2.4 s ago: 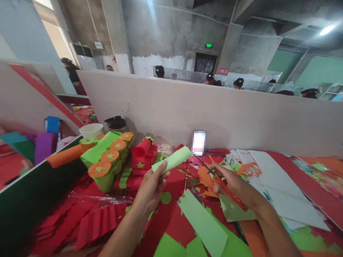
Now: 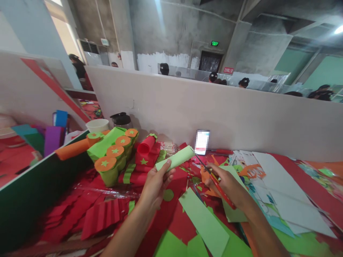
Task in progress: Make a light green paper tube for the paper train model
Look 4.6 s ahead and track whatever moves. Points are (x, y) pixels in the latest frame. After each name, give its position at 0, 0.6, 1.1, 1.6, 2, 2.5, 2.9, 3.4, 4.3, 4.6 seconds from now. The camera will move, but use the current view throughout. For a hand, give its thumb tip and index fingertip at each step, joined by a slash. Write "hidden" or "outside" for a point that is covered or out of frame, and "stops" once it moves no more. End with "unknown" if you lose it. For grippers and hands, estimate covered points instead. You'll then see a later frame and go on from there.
red and yellow handled scissors: (214, 178) (211, 177) (210, 177) (208, 177) stops
right hand: (205, 180)/(201, 169) (201, 177)/(200, 172) (200, 179)/(199, 169) (198, 176)/(198, 170) (197, 175)/(197, 171) (198, 173)/(198, 173) (198, 172)/(199, 177) (200, 171)/(199, 178) stops

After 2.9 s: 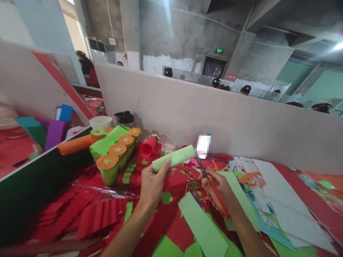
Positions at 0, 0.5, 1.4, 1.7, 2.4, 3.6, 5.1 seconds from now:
light green paper tube: (174, 158) (174, 159) (174, 160) (174, 161) (176, 160) (187, 169) (194, 172)
red and yellow handled scissors: (210, 182) (210, 182) (209, 184) (209, 183) (212, 183) (226, 169) (231, 173)
left hand: (172, 161)/(172, 162) (173, 164)/(172, 163) (172, 168)/(173, 164) (171, 170)/(173, 166) (173, 168)/(174, 164) (184, 171)/(182, 179) (184, 173)/(180, 190)
right hand: (200, 176)/(200, 181) (202, 176)/(201, 182) (203, 176)/(200, 185) (203, 175)/(201, 185) (205, 177)/(203, 185) (209, 173)/(217, 166) (215, 169)/(222, 167)

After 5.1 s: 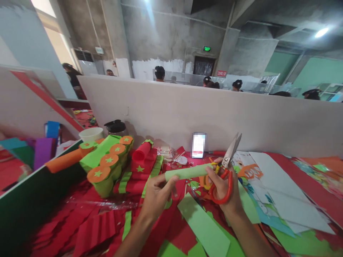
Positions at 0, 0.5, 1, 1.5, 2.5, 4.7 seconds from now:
light green paper tube: (188, 173) (191, 170) (194, 173) (191, 199) (185, 204) (169, 184)
red and yellow handled scissors: (223, 169) (232, 172) (233, 173) (215, 189) (210, 174) hidden
left hand: (178, 176)/(176, 193) (173, 174)/(176, 181) (174, 170)/(174, 176) (204, 206)/(205, 196) (195, 182)/(202, 194) (171, 172)/(169, 179)
right hand: (208, 167)/(215, 164) (213, 168)/(220, 166) (213, 172)/(221, 169) (199, 200)/(201, 191) (195, 179)/(200, 172) unknown

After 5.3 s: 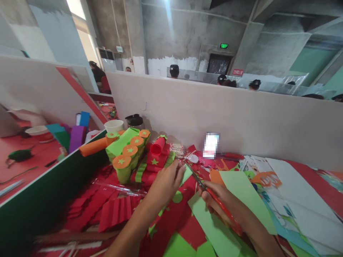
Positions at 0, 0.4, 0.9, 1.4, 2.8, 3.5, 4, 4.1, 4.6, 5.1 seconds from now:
light green paper tube: (183, 178) (183, 178) (185, 180) (185, 184) (188, 202) (188, 203) (189, 201) (193, 195) (199, 193) (197, 186)
red and yellow handled scissors: (211, 196) (208, 194) (206, 192) (219, 181) (265, 196) stops
left hand: (185, 168)/(182, 176) (185, 168)/(180, 177) (187, 168)/(182, 179) (190, 171)/(186, 182) (199, 179)/(193, 190) (198, 183)/(195, 190) (198, 182)/(197, 187) (198, 183)/(198, 188) (205, 201)/(204, 177) (194, 191)/(194, 180)
right hand: (199, 194)/(201, 199) (199, 189)/(200, 197) (199, 188)/(197, 196) (210, 183)/(209, 179) (221, 183)/(219, 191) (204, 185)/(205, 181) (205, 187)/(202, 178) (204, 187)/(202, 178) (207, 185)/(201, 177) (206, 184)/(200, 180)

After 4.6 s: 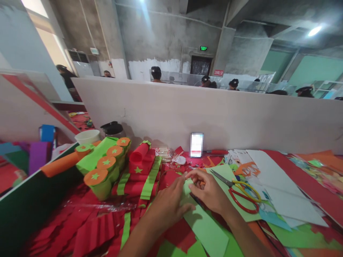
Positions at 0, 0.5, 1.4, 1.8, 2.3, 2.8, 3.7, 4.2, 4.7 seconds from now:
light green paper tube: (185, 196) (183, 188) (190, 192) (187, 194) (194, 173) (190, 175) (187, 175) (190, 173) (191, 170)
left hand: (191, 202)/(189, 178) (181, 194)/(181, 183) (178, 200)/(187, 191) (180, 204)/(185, 192) (178, 177)/(177, 169) (179, 174)/(180, 170) (178, 173)/(178, 169) (181, 177)/(175, 164) (178, 176)/(173, 165)
right hand: (191, 186)/(186, 179) (190, 185)/(185, 182) (188, 202)/(179, 174) (189, 198)/(180, 174) (205, 173)/(202, 156) (201, 176)/(195, 161) (198, 175)/(194, 169) (200, 172)/(198, 161) (201, 169)/(198, 161)

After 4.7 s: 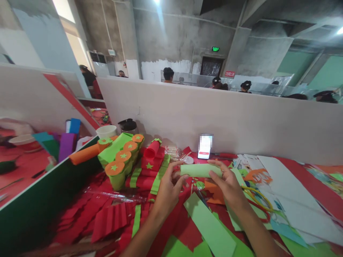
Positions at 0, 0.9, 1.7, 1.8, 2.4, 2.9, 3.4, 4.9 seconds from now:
light green paper tube: (200, 171) (199, 172) (197, 173) (196, 173) (206, 172) (199, 178) (200, 183) (204, 169)
left hand: (188, 175)/(183, 164) (188, 172)/(188, 178) (186, 172)/(185, 179) (185, 172)/(185, 179) (184, 174)/(187, 168) (186, 182)/(191, 176) (187, 185)/(189, 190) unknown
right hand: (211, 170)/(208, 162) (211, 171)/(209, 158) (209, 171)/(207, 157) (209, 171)/(206, 158) (220, 171)/(216, 156) (213, 178)/(211, 158) (215, 180)/(208, 163) (216, 170)/(214, 159)

